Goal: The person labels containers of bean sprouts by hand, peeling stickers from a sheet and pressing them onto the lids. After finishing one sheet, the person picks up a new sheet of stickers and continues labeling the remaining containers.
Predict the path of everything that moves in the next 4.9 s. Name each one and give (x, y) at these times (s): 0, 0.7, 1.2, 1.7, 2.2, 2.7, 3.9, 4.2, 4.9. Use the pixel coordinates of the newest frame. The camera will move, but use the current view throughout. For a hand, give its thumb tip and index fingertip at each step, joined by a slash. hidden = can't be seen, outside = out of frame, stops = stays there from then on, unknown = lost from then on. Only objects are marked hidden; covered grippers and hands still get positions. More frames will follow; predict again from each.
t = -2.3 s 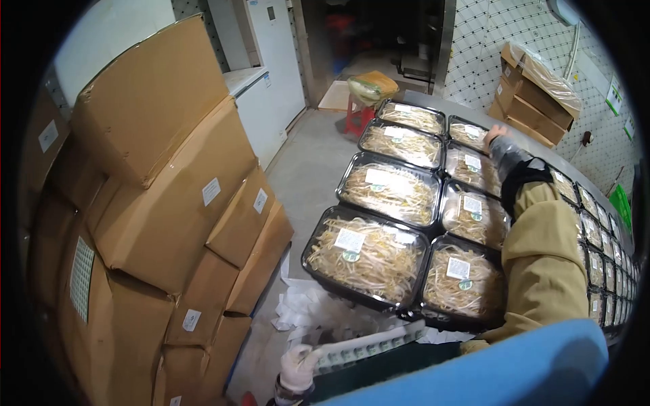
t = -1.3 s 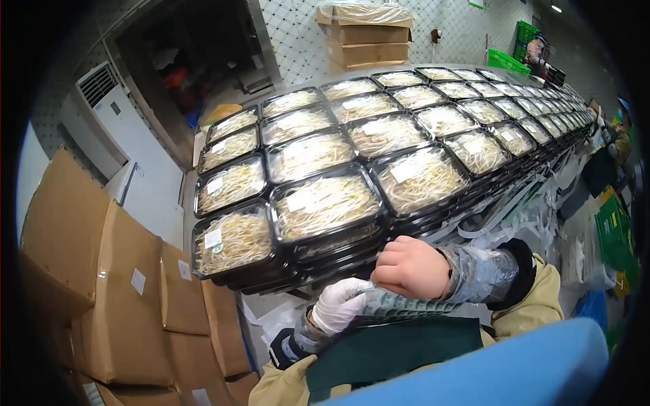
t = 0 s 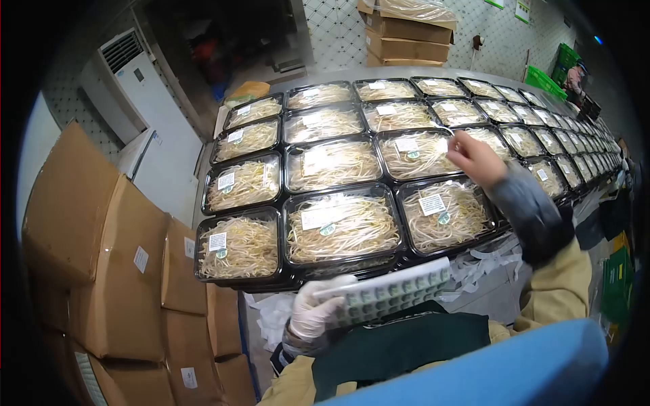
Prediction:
sheet of green stickers: (388, 294) (383, 287) (382, 294) (375, 288) (351, 292) (341, 302) (340, 313) (375, 320) hidden
left hand: (341, 301)/(341, 282) (337, 304)/(331, 285) (316, 294)/(308, 292) (318, 284)/(313, 288) (288, 304)/(285, 300) (292, 318)/(284, 319) (289, 324)/(284, 327) (326, 333)/(321, 337) unknown
right hand: (450, 155)/(452, 150) (435, 262)/(432, 240) (442, 267)/(452, 260) (412, 253)/(396, 248) (390, 115)/(399, 114) (379, 83)/(379, 78) (443, 78)/(441, 65) (432, 84)/(430, 76) (451, 109)/(442, 93)

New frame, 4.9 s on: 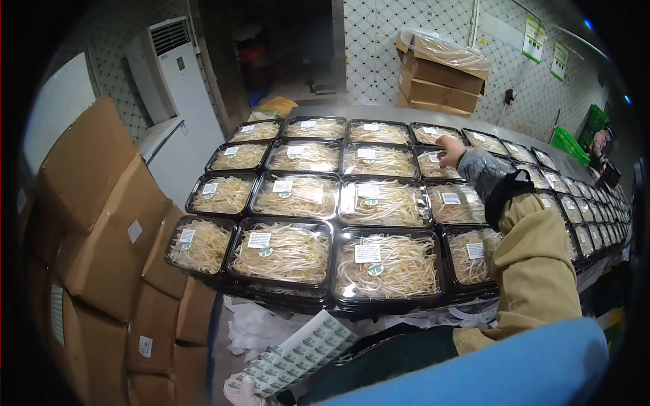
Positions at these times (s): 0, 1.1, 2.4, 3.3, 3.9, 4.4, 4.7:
sheet of green stickers: hidden (379, 373) (440, 343) (484, 320) (486, 331) (507, 335) (530, 297)
right hand: (441, 160)/(436, 143) (386, 354)/(374, 344) (489, 254)/(496, 238) (525, 208)/(523, 179) (515, 203)/(522, 189) (503, 318)/(508, 313) (521, 186)/(521, 180)

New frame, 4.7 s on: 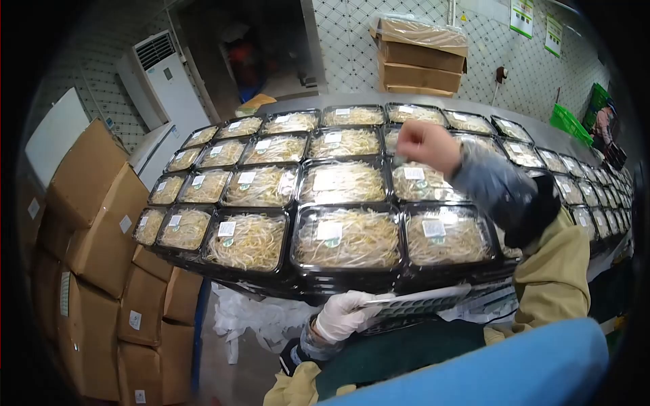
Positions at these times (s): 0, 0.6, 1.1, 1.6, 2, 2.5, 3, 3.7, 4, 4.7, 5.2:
sheet of green stickers: (414, 301) (388, 296) (369, 302) (378, 314) (426, 321) (521, 310) (514, 311) (471, 306) (460, 303) (448, 293) (454, 299)
left hand: (377, 308)/(387, 300) (354, 307)/(354, 290) (336, 319)/(336, 302) (324, 306)/(319, 299) (371, 319)/(365, 314) (483, 313)/(477, 308) (477, 309)/(472, 307) (436, 301)/(429, 303) (425, 299)/(421, 296) (409, 301)/(403, 305) (423, 316)/(417, 318)
right hand: (400, 153)/(400, 146) (421, 111)/(430, 110) (422, 99)/(426, 94) (430, 300)/(432, 276) (469, 310)/(477, 289) (548, 287)/(548, 294) (534, 287)/(531, 283) (526, 196)/(531, 187) (495, 183)/(497, 172) (474, 144)/(472, 129) (463, 120)/(453, 105)

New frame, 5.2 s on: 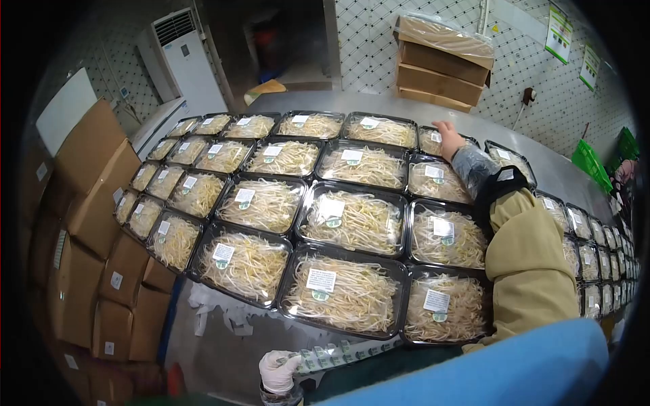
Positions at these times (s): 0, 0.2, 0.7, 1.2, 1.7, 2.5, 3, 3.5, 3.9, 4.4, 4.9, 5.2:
sheet of green stickers: (345, 355) (354, 363) (343, 377) (338, 371) (337, 365) (335, 377) outside outside (469, 388) (463, 379) (452, 368) (441, 362)
left hand: (300, 359)/(295, 358) (307, 372)/(301, 371) (300, 394)/(302, 391) (286, 385)/(292, 386) (288, 375)/(293, 376) (286, 388)/(287, 386) (327, 392)/(328, 394) (402, 389)/(403, 388) (439, 370)/(435, 375) (426, 367)/(426, 366) (411, 365)/(410, 364) (398, 363)/(398, 362)
right hand: (445, 142)/(435, 123) (455, 134)/(458, 117) (442, 145)/(432, 124) (442, 138)/(451, 117) (444, 142)/(435, 122) (431, 164)/(440, 143) outside/(360, 394) (432, 399)/(432, 399) (524, 317)/(531, 313) (522, 247)/(525, 239) (508, 193)/(510, 178) (523, 173)/(523, 155)

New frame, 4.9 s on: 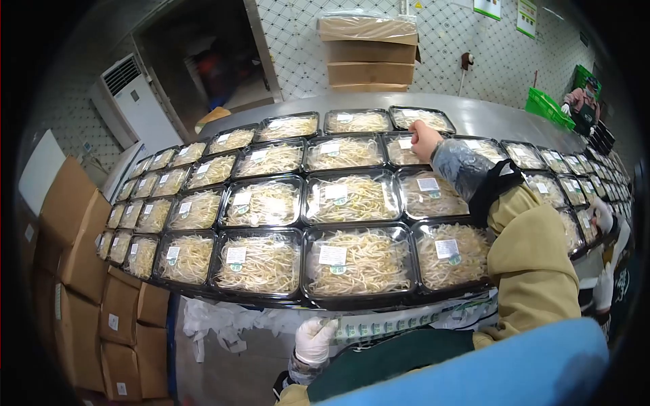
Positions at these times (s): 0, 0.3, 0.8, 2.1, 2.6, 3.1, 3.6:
sheet of green stickers: (386, 326) (374, 322) (380, 324) (476, 395) (477, 351) (474, 341) (454, 342)
left hand: (336, 326)/(338, 325) (326, 325)/(328, 326) (336, 333)/(339, 335) (441, 386)/(444, 384) (447, 354)/(449, 353) (449, 355)/(453, 335) (407, 346)/(404, 339)
right hand: (415, 145)/(412, 131) (431, 123)/(427, 106) (410, 115)/(410, 106) (466, 381)/(468, 380) (535, 237)/(542, 218) (514, 192)/(526, 186) (491, 319)/(491, 299)

